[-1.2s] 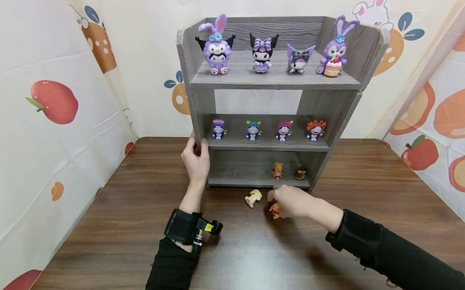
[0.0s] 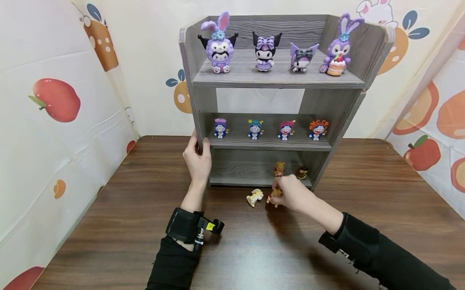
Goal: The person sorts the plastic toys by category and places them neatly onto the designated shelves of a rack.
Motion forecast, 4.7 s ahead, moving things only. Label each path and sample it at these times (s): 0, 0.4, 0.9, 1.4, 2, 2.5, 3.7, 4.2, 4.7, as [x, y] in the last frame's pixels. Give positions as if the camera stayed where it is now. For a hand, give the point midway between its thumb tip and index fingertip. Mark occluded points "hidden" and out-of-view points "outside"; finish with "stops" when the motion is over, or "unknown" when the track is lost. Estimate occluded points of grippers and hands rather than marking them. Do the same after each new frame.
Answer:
Winnie the Pooh figurine in red shirt: [275, 197] [262, 177] [253, 168] stops
right hand: [274, 197] [260, 178] [252, 169] [249, 166] [249, 166] [259, 173] [258, 198] [262, 194] [256, 197]

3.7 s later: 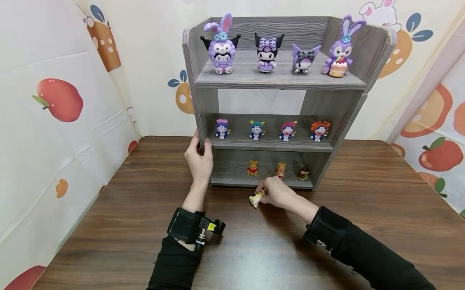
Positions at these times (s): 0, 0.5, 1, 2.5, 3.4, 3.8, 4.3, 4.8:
pale yellow rabbit figurine: [256, 198] hidden hidden [256, 196] [229, 170] [225, 167] stops
right hand: [260, 198] [263, 195] [258, 197] [253, 195] [226, 168] [221, 165] [220, 166] [224, 161]

